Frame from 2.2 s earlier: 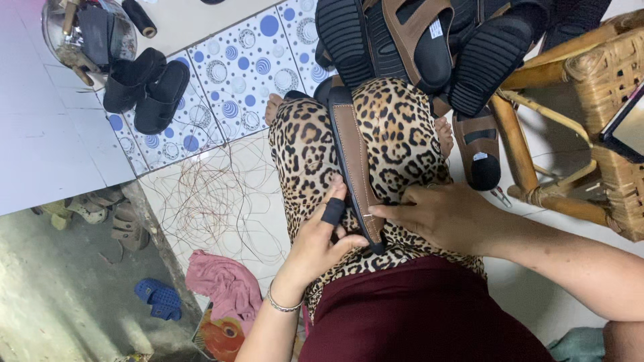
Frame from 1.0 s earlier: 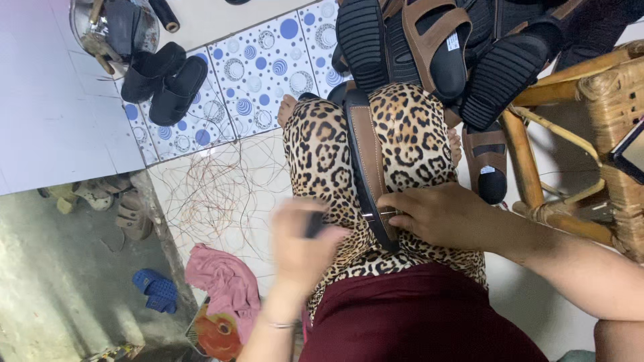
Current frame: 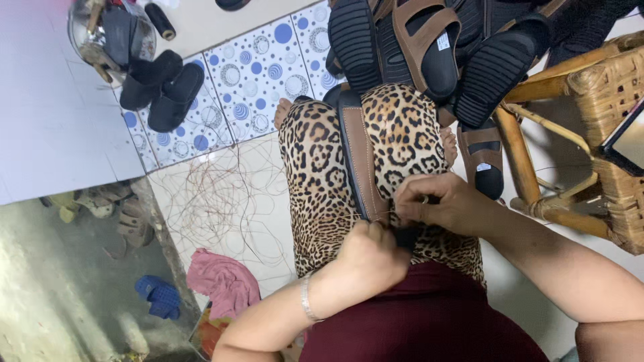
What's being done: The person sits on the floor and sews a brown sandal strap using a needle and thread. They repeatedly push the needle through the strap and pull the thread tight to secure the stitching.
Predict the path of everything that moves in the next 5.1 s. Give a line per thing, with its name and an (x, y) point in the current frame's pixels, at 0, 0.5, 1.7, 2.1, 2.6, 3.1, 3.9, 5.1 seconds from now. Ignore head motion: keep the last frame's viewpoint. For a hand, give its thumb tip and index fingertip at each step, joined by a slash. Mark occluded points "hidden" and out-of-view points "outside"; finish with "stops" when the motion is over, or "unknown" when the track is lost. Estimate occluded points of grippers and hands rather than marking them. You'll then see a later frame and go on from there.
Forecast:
sewing awl needle: hidden hidden hidden (373, 208) (380, 205) (376, 209) (415, 189) hidden
brown sewing thread: hidden hidden hidden hidden hidden (351, 212) (389, 201) hidden
left hand: (394, 246)/(392, 251) (305, 209)/(319, 195) (240, 172)/(220, 174) (366, 236)/(345, 180) (380, 226)/(355, 177) (332, 234)/(340, 225) (388, 252)/(376, 261) (345, 246)/(362, 251)
right hand: (399, 210)/(399, 217) (391, 200)/(379, 190) (443, 167)/(443, 127) (401, 213)/(378, 203) (419, 219)/(381, 196) (386, 214)/(371, 195) (390, 202)/(385, 203) (494, 134)/(498, 122)

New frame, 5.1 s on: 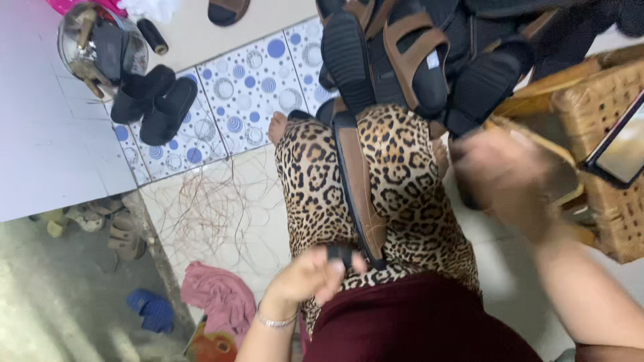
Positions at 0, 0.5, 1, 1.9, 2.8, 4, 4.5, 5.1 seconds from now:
sewing awl needle: hidden hidden hidden (368, 214) (405, 209) (641, 94) (612, 104) (392, 218)
left hand: (343, 264)/(360, 269) (227, 160)/(240, 157) (264, 206)/(271, 189) (372, 241)/(347, 192) (361, 251)/(365, 250) (333, 260)/(316, 278) (316, 257)/(312, 275) (303, 228)/(296, 225)
right hand: (485, 154)/(489, 143) (371, 226)/(367, 241) (413, 210)/(398, 186) (394, 222)/(364, 214) (417, 220)/(400, 202) (594, 87)/(588, 84) (545, 97)/(551, 95) (393, 224)/(397, 218)

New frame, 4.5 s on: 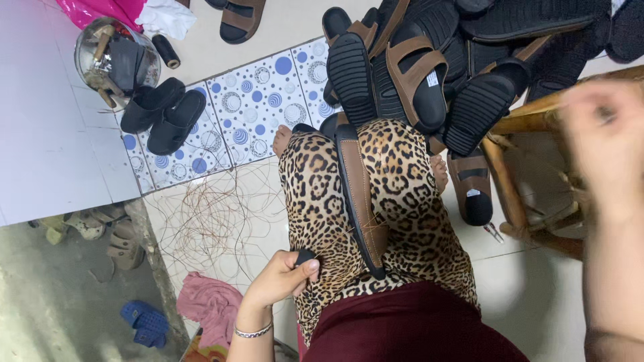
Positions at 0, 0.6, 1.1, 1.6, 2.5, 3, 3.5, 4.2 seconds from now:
brown sandal with black sole: (358, 200) (358, 200) (358, 200) (358, 200) (358, 200) (359, 217) (361, 223) (363, 217)
sewing awl needle: (605, 115) (394, 224) hidden hidden hidden (396, 258) (380, 254) (376, 245)
left hand: (318, 262)/(314, 280) (306, 233)/(300, 230) (387, 263)/(378, 266) (345, 257)/(345, 288) (248, 171)/(245, 182) (378, 276)/(343, 236) (339, 260)/(320, 216) (371, 275)/(350, 205)
right hand: (540, 107)/(547, 106) (394, 229)/(398, 224) (391, 212)/(377, 223) (558, 86)/(560, 76) (418, 171)/(416, 178) (377, 260)/(369, 245) (400, 259)/(379, 240) (401, 256)/(377, 241)

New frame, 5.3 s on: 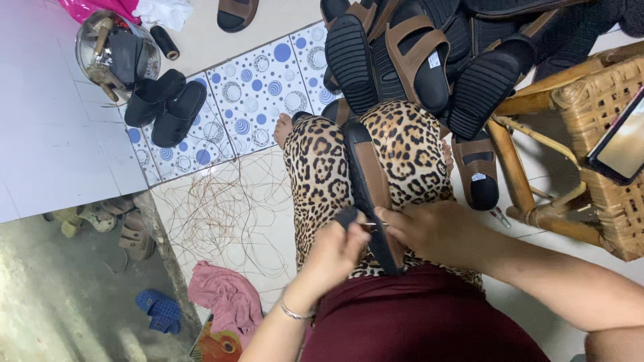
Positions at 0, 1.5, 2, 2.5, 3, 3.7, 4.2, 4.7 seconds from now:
sewing awl needle: (376, 224) hidden hidden hidden (381, 221) (382, 219) (452, 204) (408, 185)
brown sewing thread: (362, 225) (389, 230) hidden hidden hidden (355, 224) (397, 211) (391, 209)
left hand: (365, 236)/(364, 225) (337, 251)/(354, 261) (255, 151)/(269, 145) (320, 223)/(306, 180) (370, 252)/(350, 185) (342, 233)/(337, 222) (328, 212)/(324, 203) (406, 238)/(396, 249)
right hand: (397, 225)/(381, 205) (469, 181)/(469, 162) (401, 222)/(395, 239) (409, 208)/(408, 221) (414, 232)/(381, 214) (390, 222)/(379, 211) (461, 205)/(431, 179) (400, 196)/(403, 211)

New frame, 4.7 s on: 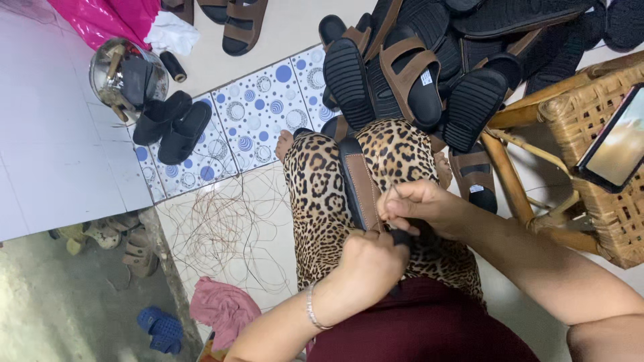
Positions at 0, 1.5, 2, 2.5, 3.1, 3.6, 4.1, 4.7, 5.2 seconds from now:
brown sandal with black sole: (365, 208) (365, 212) (365, 214) (362, 209) (366, 210) (360, 212) (361, 221) (362, 231) (366, 224)
sewing awl needle: (397, 197) hidden (375, 228) (365, 226) hidden hidden (390, 247) (401, 256) (410, 264)
brown sewing thread: (383, 221) hidden hidden hidden hidden (377, 228) (372, 232) (376, 235) (382, 250)
left hand: (400, 250)/(391, 260) (238, 195)/(230, 192) (365, 260)/(346, 195) (371, 252)/(347, 191) (348, 232)/(346, 220) (392, 263)/(338, 202) (395, 272)/(361, 261) (379, 284)/(355, 276) (275, 174)/(291, 161)
right hand: (390, 208)/(394, 223) (434, 194)/(417, 170) (407, 238)/(374, 221) (379, 228)/(359, 222) (430, 231)/(398, 213) (398, 240)/(402, 235) (392, 244)/(401, 248) (539, 136)/(545, 128) (402, 263)/(403, 273)

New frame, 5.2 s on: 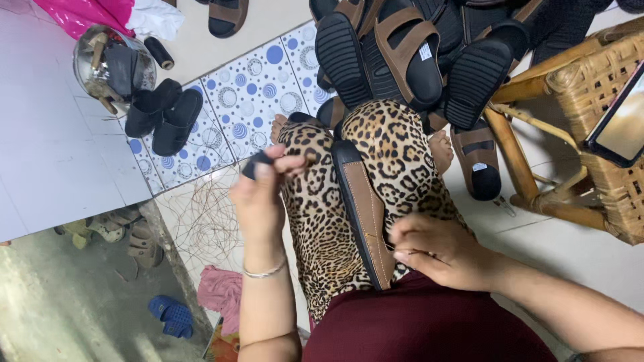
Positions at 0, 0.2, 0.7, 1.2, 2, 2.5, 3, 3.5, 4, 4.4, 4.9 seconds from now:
sewing awl needle: (409, 252) (398, 245) (373, 229) (374, 222) (367, 225) (411, 204) (408, 225) (406, 245) (384, 229) (369, 217) (372, 213)
brown sewing thread: (378, 239) hidden hidden hidden (350, 227) (380, 216) (371, 220) (375, 231) (363, 228) (355, 225) (345, 222)
left hand: (263, 164)/(280, 150) (244, 162)/(261, 169) (329, 231)/(298, 188) (370, 257)/(344, 184) (351, 232)/(349, 227) (384, 253)/(383, 261) (318, 226)/(322, 218) (288, 159)/(297, 138) (236, 187)/(219, 186) (359, 248)/(335, 180) (366, 243)/(342, 182)
right hand: (399, 252)/(401, 261) (389, 215)/(393, 242) (408, 235)/(378, 216) (410, 229)/(379, 220) (386, 231)/(370, 212) (390, 217)/(398, 226) (478, 112)/(470, 115) (394, 244)/(387, 244) (433, 169)/(433, 131) (398, 226)/(374, 213) (408, 220)/(379, 212)

